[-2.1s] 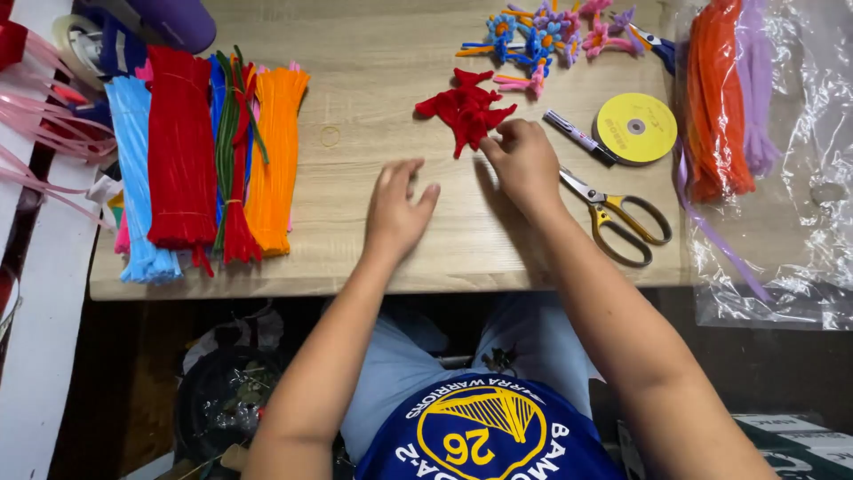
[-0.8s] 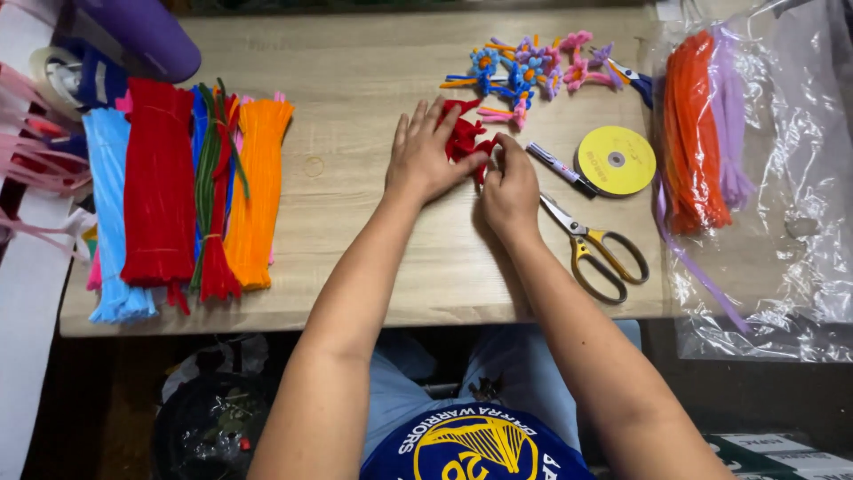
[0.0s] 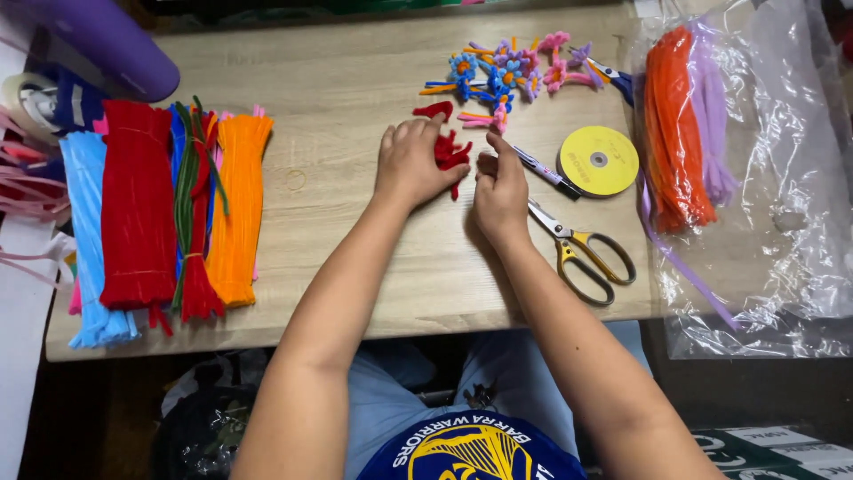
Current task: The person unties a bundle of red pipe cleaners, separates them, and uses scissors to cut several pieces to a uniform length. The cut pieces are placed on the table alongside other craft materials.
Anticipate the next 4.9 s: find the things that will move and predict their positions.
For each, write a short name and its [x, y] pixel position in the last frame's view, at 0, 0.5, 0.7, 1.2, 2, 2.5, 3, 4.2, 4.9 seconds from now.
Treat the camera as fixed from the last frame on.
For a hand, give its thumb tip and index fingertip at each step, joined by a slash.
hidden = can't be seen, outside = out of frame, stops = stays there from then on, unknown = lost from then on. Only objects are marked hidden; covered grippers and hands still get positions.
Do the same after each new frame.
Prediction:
pile of folded red pipe cleaner pieces: [449, 153] [449, 159] [444, 164] [403, 189] [364, 221] stops
tied bundle of green, red and orange pipe cleaners: [196, 208] [196, 208] [196, 208] [196, 208] [154, 176] [302, 240] [320, 257] [328, 269] [334, 277]
left hand: [467, 171]/[442, 115] [468, 156]/[444, 102] [436, 126]/[415, 109] [368, 184]/[341, 157] [155, 181]/[155, 184] [297, 274]/[296, 245] [340, 291]/[320, 261] [341, 300]/[326, 274] [339, 299]/[324, 265]
right hand: [492, 178]/[490, 136] [488, 176]/[487, 138] [488, 178]/[488, 138] [470, 188]/[458, 159] [457, 225]/[437, 223] [338, 280]/[330, 263] [343, 297]/[348, 287] [364, 291]/[363, 288] [358, 303]/[352, 294]

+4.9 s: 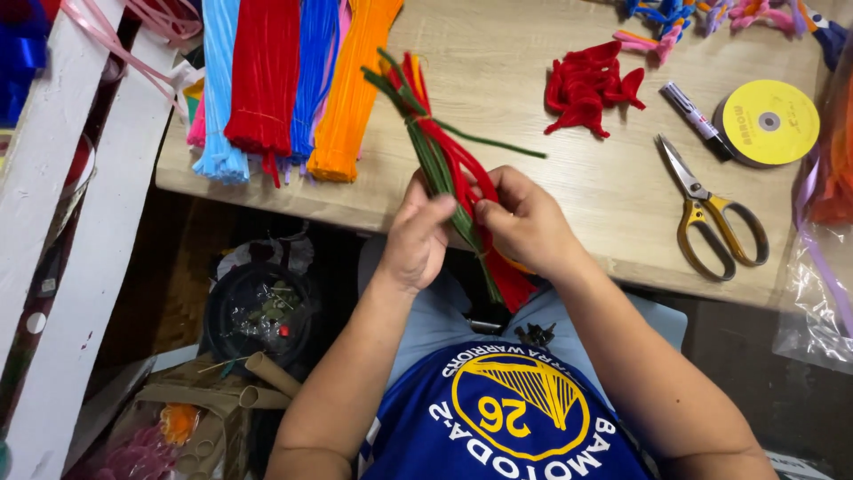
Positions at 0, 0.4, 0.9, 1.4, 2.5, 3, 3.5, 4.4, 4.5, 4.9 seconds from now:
tied bundle of green, red and orange pipe cleaners: [450, 176] [450, 207] [422, 209] [446, 196] [461, 177] [452, 149] [465, 147] [375, 128] [382, 127] [418, 132]
small bunch of red pipe cleaners: hidden hidden [521, 192] [462, 209] [479, 153] [472, 112] [527, 88] [500, 117] stops
left hand: [458, 197]/[447, 160] [436, 168]/[436, 147] [382, 148]/[393, 153] [446, 135]/[453, 145] [488, 206]/[468, 173] [455, 194]/[449, 162] [461, 212]/[462, 184] [378, 184]/[382, 171] [383, 179]/[390, 166] [411, 179]/[431, 169]
right hand: [477, 206]/[471, 196] [473, 205]/[465, 216] [516, 198]/[496, 217] [464, 209]/[466, 217] [475, 150]/[466, 163] [471, 118]/[459, 139] [549, 21]/[531, 55] [532, 120]/[538, 87] [538, 128]/[536, 104] [457, 182]/[456, 171]

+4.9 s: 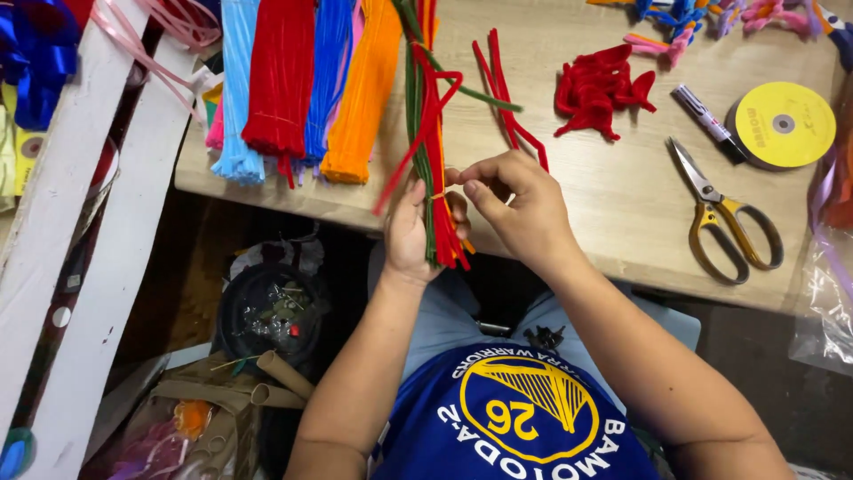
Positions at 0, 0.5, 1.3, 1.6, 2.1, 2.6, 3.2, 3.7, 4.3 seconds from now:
tied bundle of green, red and orange pipe cleaners: [429, 133] [432, 161] [440, 169] [445, 170] [450, 174] [443, 176] [451, 190] stops
left hand: [421, 180]/[441, 170] [451, 201]/[447, 164] [445, 176]/[446, 179] [450, 181]/[451, 178] [458, 179]/[453, 180] [452, 183]/[438, 169] [466, 195]/[459, 184] [468, 201]/[461, 186] [484, 206]/[469, 182]
right hand: [467, 183]/[466, 172] [455, 191]/[458, 172] [462, 186]/[463, 178] [469, 186]/[469, 179] [471, 197]/[476, 193] [478, 195]/[480, 189] [471, 192]/[469, 188] [466, 192]/[477, 198] [469, 201]/[479, 202]

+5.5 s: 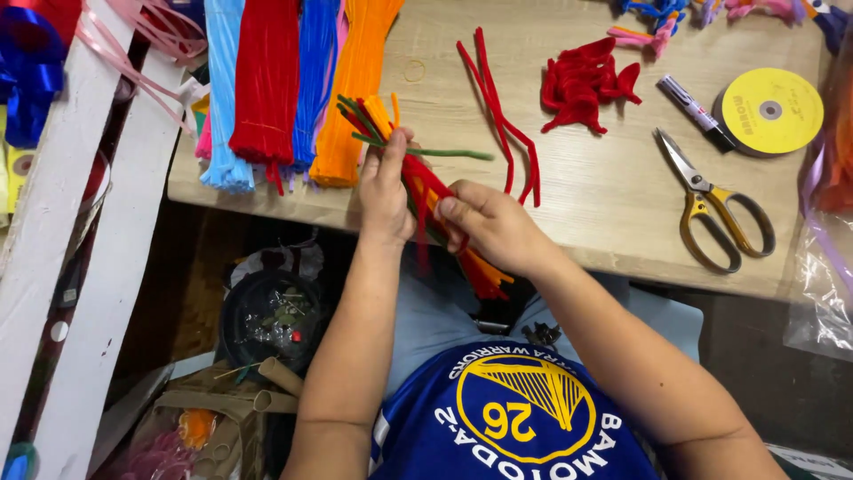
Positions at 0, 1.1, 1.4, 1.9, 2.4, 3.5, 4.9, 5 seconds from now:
tied bundle of green, red and orange pipe cleaners: [425, 193] [440, 163] [441, 161] [445, 191] [381, 173] [401, 157] [440, 166] [440, 165]
small bunch of red pipe cleaners: hidden [470, 141] [468, 118] [544, 53] [526, 98] [476, 106] stops
left hand: [396, 132]/[402, 137] [439, 155]/[450, 163] [443, 158]/[451, 155] [445, 193]/[451, 185] [382, 181]/[394, 177] [398, 160]/[419, 179] [444, 161]/[447, 163] [437, 162]/[445, 163]
right hand: [442, 203]/[437, 221] [469, 153]/[454, 165] [465, 128]/[453, 138] outside/[551, 22] [514, 66]/[501, 67] [481, 172]/[475, 159] [462, 183]/[463, 180] [462, 185]/[460, 181]

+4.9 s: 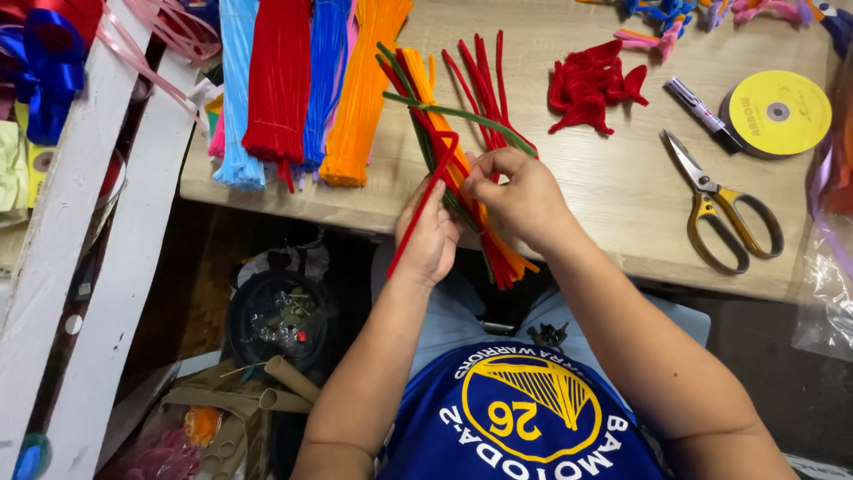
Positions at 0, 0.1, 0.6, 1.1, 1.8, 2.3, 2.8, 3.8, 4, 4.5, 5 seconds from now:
left hand: [455, 160]/[458, 162] [448, 160]/[455, 162] [455, 178]/[456, 161] [456, 183]/[463, 167] [456, 185]/[459, 161] [457, 179]/[465, 162] [445, 181]/[455, 169] [441, 183]/[443, 182] [444, 182]/[448, 178] stops
right hand: [472, 183]/[473, 180] [472, 185]/[470, 181] [463, 186]/[472, 178] [476, 173]/[475, 181] [459, 182]/[482, 189] [463, 181]/[478, 182] [477, 184]/[478, 190] [467, 190]/[469, 186] [468, 188]/[476, 186] [462, 188]/[481, 198] [460, 198]/[472, 194]

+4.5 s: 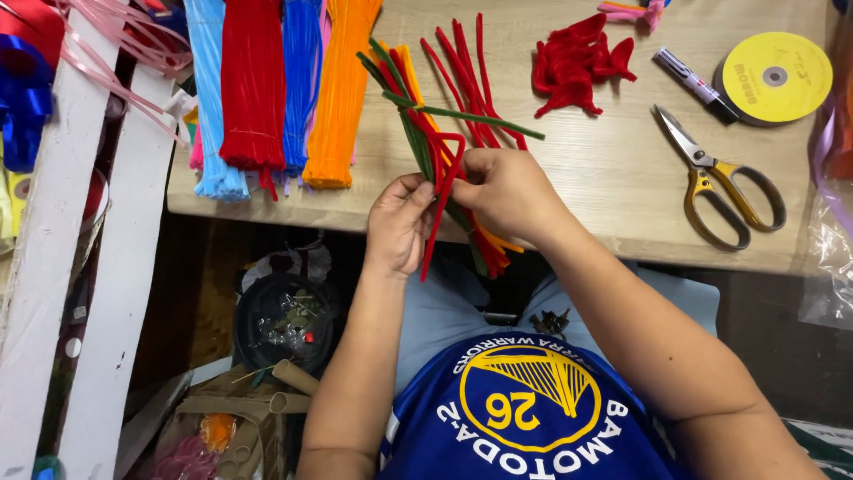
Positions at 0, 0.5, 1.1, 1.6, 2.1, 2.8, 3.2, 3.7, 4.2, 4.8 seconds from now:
tied bundle of green, red and orange pipe cleaners: [439, 159] [441, 162] [441, 165] [424, 166] [425, 177] [411, 151] [465, 174] [457, 131] [448, 120] [381, 124]
small bunch of red pipe cleaners: hidden hidden hidden hidden hidden [489, 171] [467, 123] [468, 107] [486, 78] [558, 47]
left hand: [434, 184]/[432, 181] [431, 179]/[434, 179] [428, 183]/[430, 182] [399, 141]/[414, 115] [399, 122]/[413, 139] [375, 73]/[390, 99] [460, 80]/[465, 103] [458, 125]/[467, 111] [460, 170]/[451, 169] [409, 184]/[399, 165]
right hand: [444, 185]/[465, 193] [444, 194]/[456, 189] [450, 183]/[456, 187] [435, 189]/[440, 198] [439, 199]/[439, 214] [484, 190]/[465, 190] [464, 134]/[458, 146] [468, 120]/[461, 119] [487, 56]/[477, 75] [550, 32]/[534, 36]

